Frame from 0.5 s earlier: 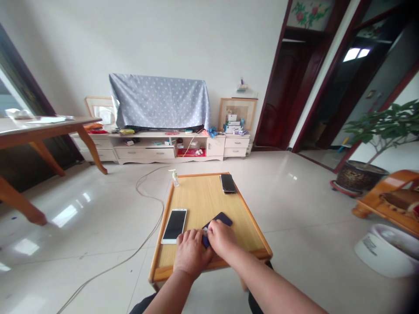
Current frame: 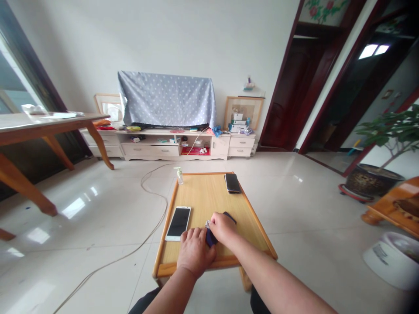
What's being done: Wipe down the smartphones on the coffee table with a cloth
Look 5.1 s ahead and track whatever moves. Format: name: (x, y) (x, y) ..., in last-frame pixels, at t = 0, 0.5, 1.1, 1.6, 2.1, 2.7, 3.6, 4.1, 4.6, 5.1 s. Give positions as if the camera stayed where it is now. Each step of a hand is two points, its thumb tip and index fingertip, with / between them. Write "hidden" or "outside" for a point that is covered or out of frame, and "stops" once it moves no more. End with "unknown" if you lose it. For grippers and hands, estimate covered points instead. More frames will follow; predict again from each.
dark blue smartphone: (213, 235) (215, 228) (219, 229) (222, 230) (224, 230) (257, 285) outside hidden outside outside
small white cloth: (208, 224) (210, 228) (226, 225) (228, 218) (236, 219) (272, 260) outside outside outside outside
right hand: (214, 219)/(216, 222) (217, 229)/(214, 231) (233, 226)/(229, 229) (233, 211)/(235, 216) (238, 207)/(236, 216) (283, 250)/(275, 238) unknown

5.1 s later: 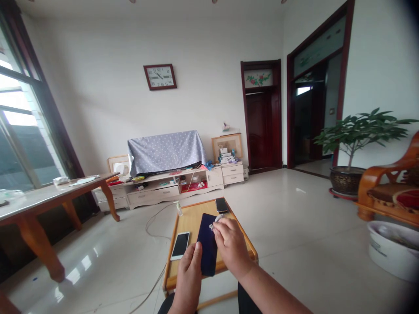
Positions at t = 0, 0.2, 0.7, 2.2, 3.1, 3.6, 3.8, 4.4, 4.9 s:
dark blue smartphone: (208, 244) (204, 243) (211, 255) (204, 241) (210, 247) (211, 246) (204, 242) (213, 255) (212, 259)
small white cloth: (215, 222) (208, 242) (206, 234) (210, 262) (216, 237) (216, 251) (209, 278) (227, 255) (224, 253)
left hand: (203, 245)/(204, 249) (201, 248)/(203, 251) (207, 252)/(208, 264) (198, 242)/(200, 243) (204, 247)/(206, 257) (206, 246)/(207, 255) (198, 243)/(200, 249) (215, 258)/(208, 231) (215, 251)/(212, 256)
right hand: (216, 236)/(209, 230) (209, 251)/(200, 244) (216, 231)/(211, 231) (211, 248)/(217, 259) (214, 236)/(216, 243) (216, 233)/(215, 244) (206, 259)/(205, 268) (218, 245)/(225, 252) (224, 239)/(224, 252)

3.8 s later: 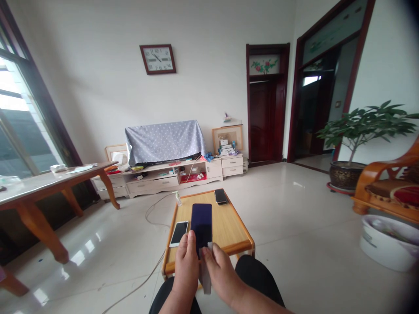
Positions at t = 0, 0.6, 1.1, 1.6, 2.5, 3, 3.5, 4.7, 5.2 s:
dark blue smartphone: (202, 232) (212, 245) (210, 249) (209, 248) (210, 253) (212, 251) (211, 258) (212, 255) (208, 250)
small white cloth: (206, 267) (226, 245) (222, 243) (226, 228) (208, 234) (217, 224) (205, 231) (207, 226) (216, 219)
left hand: (196, 233)/(198, 239) (213, 248)/(207, 222) (214, 241)/(210, 245) (206, 235)/(209, 236) (207, 237)/(211, 241) (208, 237)/(212, 240) (210, 238)/(215, 236) (207, 237)/(212, 234) (202, 235)/(206, 233)
right hand: (204, 249)/(203, 257) (217, 235)/(224, 242) (223, 229)/(222, 243) (224, 223)/(225, 219) (216, 239)/(209, 231) (220, 229)/(220, 230) (211, 228)/(210, 227) (212, 227)/(209, 228) (219, 223)/(216, 224)

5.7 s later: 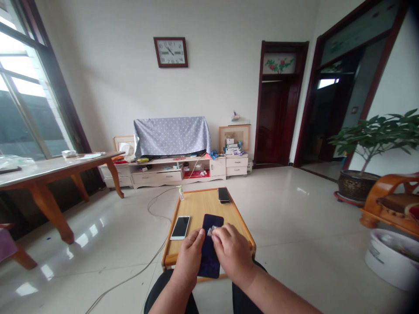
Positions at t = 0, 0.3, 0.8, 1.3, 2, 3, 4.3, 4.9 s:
dark blue smartphone: (210, 247) (211, 248) (212, 250) (207, 249) (201, 246) (203, 251) (216, 243) (220, 251)
small white cloth: (212, 231) (220, 220) (211, 221) (206, 229) (201, 266) (214, 245) (234, 229) (221, 234)
left hand: (207, 231)/(209, 235) (207, 232)/(210, 232) (207, 232)/(211, 236) (202, 230)/(205, 237) (197, 231)/(199, 236) (198, 234)/(202, 240) (208, 255)/(220, 239) (214, 261)/(226, 250)
right hand: (218, 234)/(215, 236) (224, 225)/(221, 224) (218, 225)/(215, 224) (210, 234)/(208, 236) (209, 262)/(207, 265) (211, 248)/(216, 255) (232, 231)/(231, 232) (226, 237)/(219, 230)

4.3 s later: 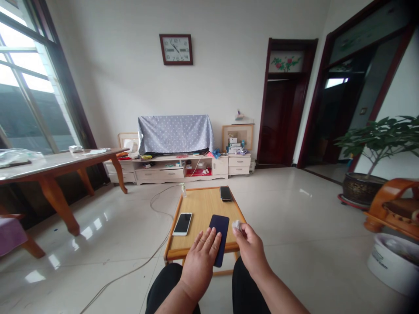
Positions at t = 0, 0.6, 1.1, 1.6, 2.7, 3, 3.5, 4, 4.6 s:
dark blue smartphone: (218, 239) (222, 246) (226, 251) (219, 241) (202, 235) (210, 246) (216, 244) (215, 245) (213, 247)
small white cloth: (237, 226) (224, 231) (225, 234) hidden (208, 270) (225, 236) (232, 242) (225, 240) (217, 237)
left hand: (210, 251)/(222, 235) (216, 256)/(229, 246) (218, 258)/(231, 250) (210, 252)/(224, 240) (200, 251)/(212, 236) (207, 257)/(221, 246) (216, 268)/(214, 233) (210, 265)/(209, 233) (208, 265)/(209, 239)
right hand: (234, 228)/(234, 229) (229, 234)/(221, 227) (226, 228)/(222, 225) unknown

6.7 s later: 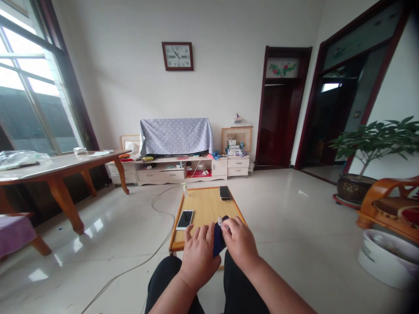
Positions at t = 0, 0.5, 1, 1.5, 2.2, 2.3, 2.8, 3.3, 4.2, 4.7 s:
dark blue smartphone: (218, 238) (222, 232) (226, 222) (221, 220) (208, 219) (209, 220) (205, 223) (204, 226) (202, 220) (203, 221)
small white cloth: (221, 222) (223, 215) (235, 202) (223, 204) (217, 202) (217, 202) (205, 216) (204, 218) (214, 205) (210, 205)
left hand: (213, 251)/(216, 223) (219, 245)/(221, 217) (220, 235)/(223, 207) (215, 230)/(219, 207) (204, 232)/(205, 209) (204, 232)/(204, 209) (205, 236)/(205, 214) (204, 237)/(204, 216) (197, 233)/(196, 211) (201, 233)/(199, 210)
right hand: (225, 227)/(223, 230) (233, 221)/(227, 220) (242, 208)/(237, 206) (230, 210)/(224, 209) (218, 210)/(215, 211) (218, 210)/(215, 211) (212, 216)/(209, 218) (209, 221)/(207, 223) (213, 213)/(211, 215) (214, 210)/(212, 213)

